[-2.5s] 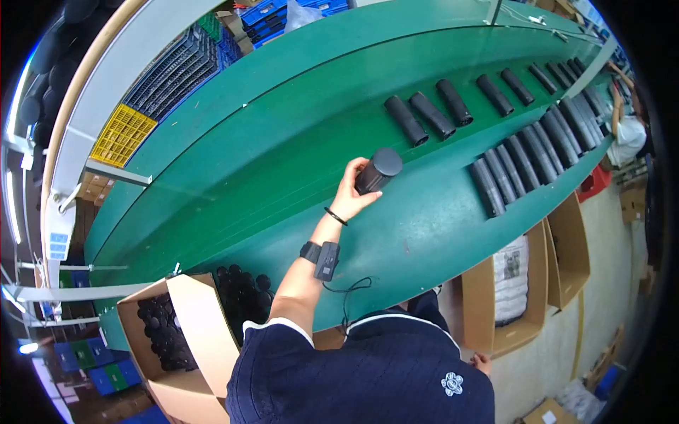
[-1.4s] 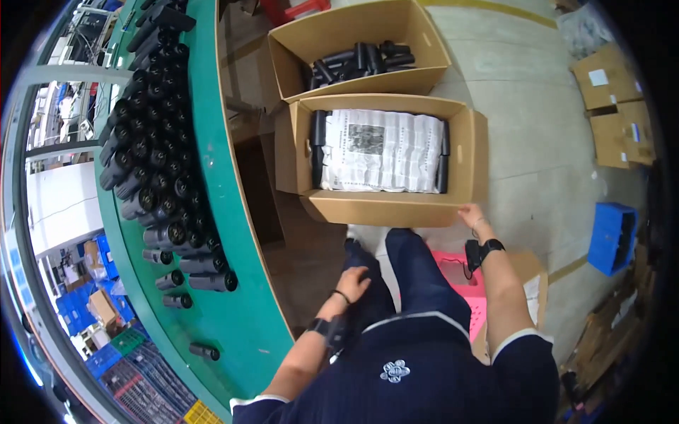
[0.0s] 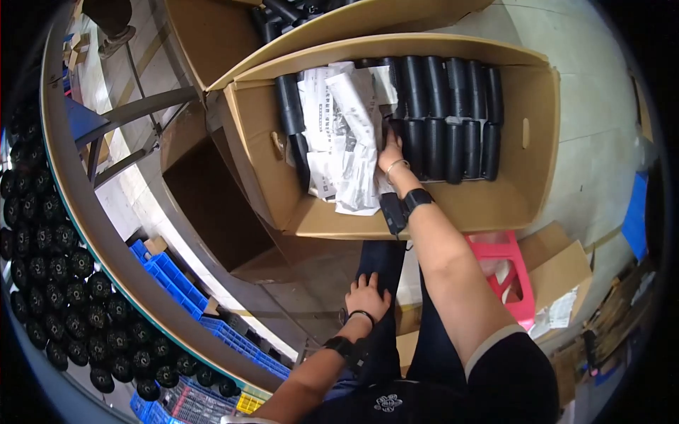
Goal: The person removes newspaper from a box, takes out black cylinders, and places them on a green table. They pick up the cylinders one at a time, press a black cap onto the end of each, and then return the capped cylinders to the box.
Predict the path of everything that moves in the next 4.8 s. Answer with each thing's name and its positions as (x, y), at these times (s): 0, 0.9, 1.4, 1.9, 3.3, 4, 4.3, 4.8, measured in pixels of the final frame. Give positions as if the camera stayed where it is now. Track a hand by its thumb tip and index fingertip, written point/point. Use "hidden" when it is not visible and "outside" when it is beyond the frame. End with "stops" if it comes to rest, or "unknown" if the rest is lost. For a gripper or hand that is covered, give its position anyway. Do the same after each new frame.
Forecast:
newspaper sheet: (344, 136) (372, 138) (552, 227) (552, 357) (559, 293) (561, 313) (561, 313) hidden
left hand: (386, 292)/(374, 273) (395, 296)/(385, 277) (384, 290)/(373, 274) (394, 242)/(386, 231) (406, 241)/(401, 233) (420, 223)/(419, 215) (374, 164)/(366, 160) (381, 143)/(358, 130)
right hand: (378, 145)/(387, 129) (406, 157)/(407, 150) (553, 293)/(558, 281) (543, 377)/(546, 381) (556, 285)/(555, 284) (542, 272)/(541, 266) (478, 169)/(480, 162) (486, 149)/(504, 134)

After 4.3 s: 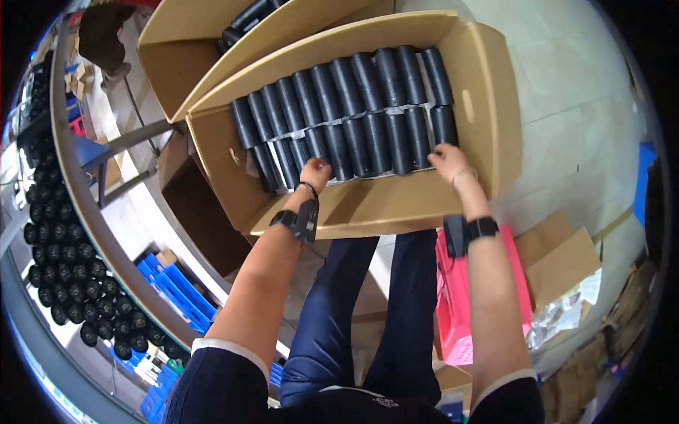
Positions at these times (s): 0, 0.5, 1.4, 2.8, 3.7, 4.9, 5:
bunch of black cylinders: (384, 143) (381, 145) (383, 147) (370, 237) (251, 411) (279, 370) (280, 374)
left hand: (328, 165)/(323, 162) (338, 145)/(316, 136) (364, 150)/(354, 140) (326, 252)/(360, 223) (253, 419)/(251, 407) (284, 394)/(296, 397) (282, 398)/(295, 402)
right hand: (431, 156)/(436, 150) (453, 137)/(471, 118) (424, 140)/(441, 119) (421, 248)/(402, 216) (232, 411)/(242, 404) (218, 386)/(209, 375) (219, 389)/(208, 380)

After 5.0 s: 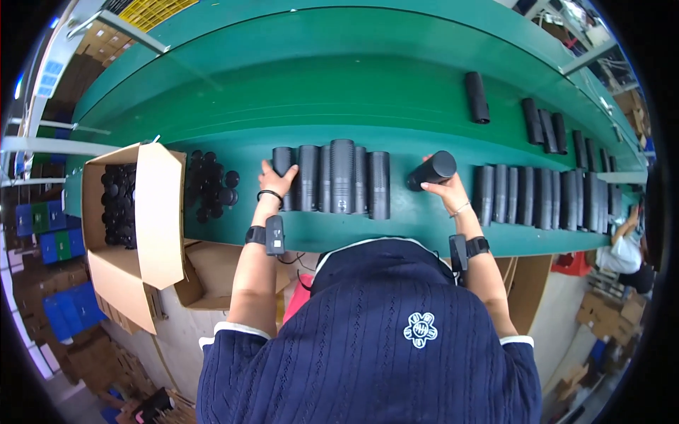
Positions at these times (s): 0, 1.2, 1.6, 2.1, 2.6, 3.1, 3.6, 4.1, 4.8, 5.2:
black cylinder: (431, 172) (437, 195) (431, 153) (428, 93) (450, 105) stops
black cylinder: (342, 175) (342, 175) (363, 176) (395, 178) (430, 209) (419, 194) (415, 191) (402, 218) (402, 228) (395, 233)
round black cap: hidden hidden hidden (407, 158) (441, 203) (436, 188) (431, 180) (430, 206) (418, 224) (406, 230)
left hand: (298, 168)/(263, 161) (440, 203)/(442, 183) (382, 146)/(354, 118) (409, 195)/(405, 154) (435, 225)/(441, 194) (427, 207)/(430, 176) (428, 200)/(425, 171) (430, 228)/(419, 203) (420, 242)/(406, 218) (411, 245)/(395, 226)
right hand: (423, 188)/(429, 159) (447, 193)/(439, 183) (423, 168)/(437, 148) (430, 119)/(435, 99) (447, 206)/(444, 197) (442, 183)/(439, 185) (436, 181)/(430, 176) (432, 211)/(426, 196) (423, 231)/(414, 215) (411, 233)/(404, 219)

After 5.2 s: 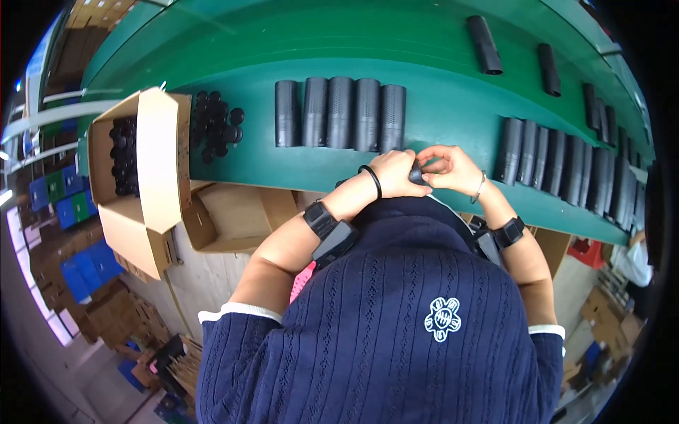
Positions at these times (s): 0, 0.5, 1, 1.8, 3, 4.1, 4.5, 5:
black cylinder: (408, 177) (329, 179) (262, 166) (224, 148) (314, 163) (432, 162) (438, 156) (434, 146)
round black cap: (417, 172) (331, 175) (267, 146) hidden (253, 99) stops
round black cap: hidden hidden hidden (254, 108) (361, 136) (499, 175) (494, 165) (485, 157)
left hand: (425, 192)/(408, 169) (345, 189)/(334, 167) (274, 170)/(263, 157) (234, 152)/(220, 136) (322, 181)/(340, 140) (442, 181)/(452, 147) (452, 170)/(455, 135) (443, 166)/(447, 131)
right hand: (426, 178)/(418, 162) (335, 181)/(333, 163) (272, 136)/(267, 135) (258, 110)/(249, 103) (373, 128)/(369, 118) (516, 190)/(500, 149) (501, 176)/(494, 144) (488, 169)/(483, 139)

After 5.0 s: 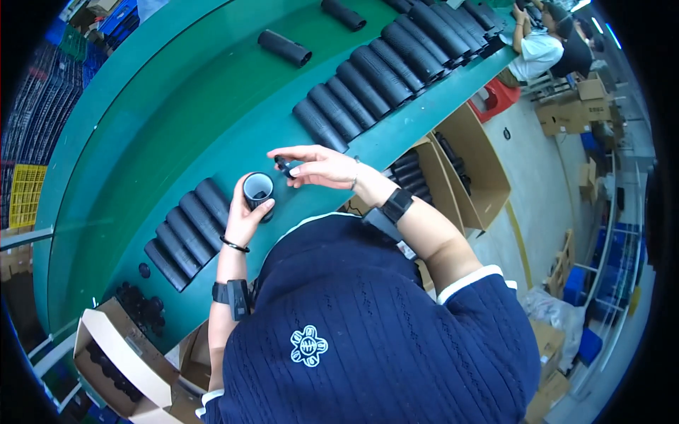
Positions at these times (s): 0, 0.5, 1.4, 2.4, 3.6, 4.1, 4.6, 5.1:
black cylinder: (259, 194) (268, 201) (261, 205) (258, 207) (257, 208) (255, 208) (252, 209) (241, 205)
round black cap: (286, 166) (289, 183) (289, 186) (287, 187) (285, 189) (281, 190) (278, 195) (259, 197)
left hand: (275, 202)/(257, 174) (312, 202)/(285, 167) (304, 192)/(289, 171) (302, 196)/(288, 172) (298, 196)/(288, 174) (294, 196)/(285, 176) (293, 197)/(273, 172) (278, 196)/(252, 169)
right hand: (295, 172)/(274, 155) (306, 194)/(280, 171) (303, 197)/(280, 177) (301, 200)/(275, 180) (297, 202)/(274, 179) (291, 201)/(269, 183) (277, 190)/(266, 185) (261, 186)/(254, 185)

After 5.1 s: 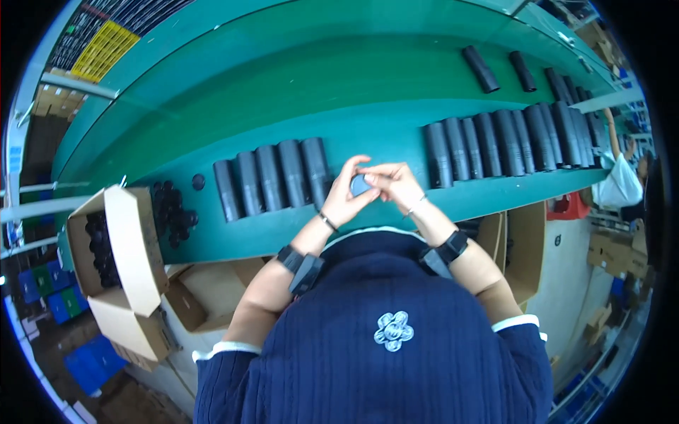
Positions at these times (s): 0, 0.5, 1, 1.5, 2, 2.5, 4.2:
black cylinder: (359, 187) (389, 122) (432, 55) (403, 55) stops
black cylinder: (316, 170) (316, 170) (356, 163) (369, 173) (357, 172) (347, 160) (380, 67)
black cylinder: (294, 173) (294, 173) (294, 173) (294, 173) (294, 173) (294, 173) (352, 178)
round black cap: (361, 184) (346, 105) hidden hidden hidden hidden hidden
left hand: (379, 194)/(368, 158) (325, 130)/(314, 120) (357, 169)/(348, 133) (384, 186)/(375, 157) (372, 193)/(372, 165) (346, 141)/(359, 140) (358, 190)/(350, 164)
right hand: (368, 176)/(361, 172) (375, 161)/(389, 127) (419, 84)/(420, 70) (384, 166)/(378, 156) (383, 176)/(376, 163) (365, 144)/(357, 136) (358, 161)/(354, 160)

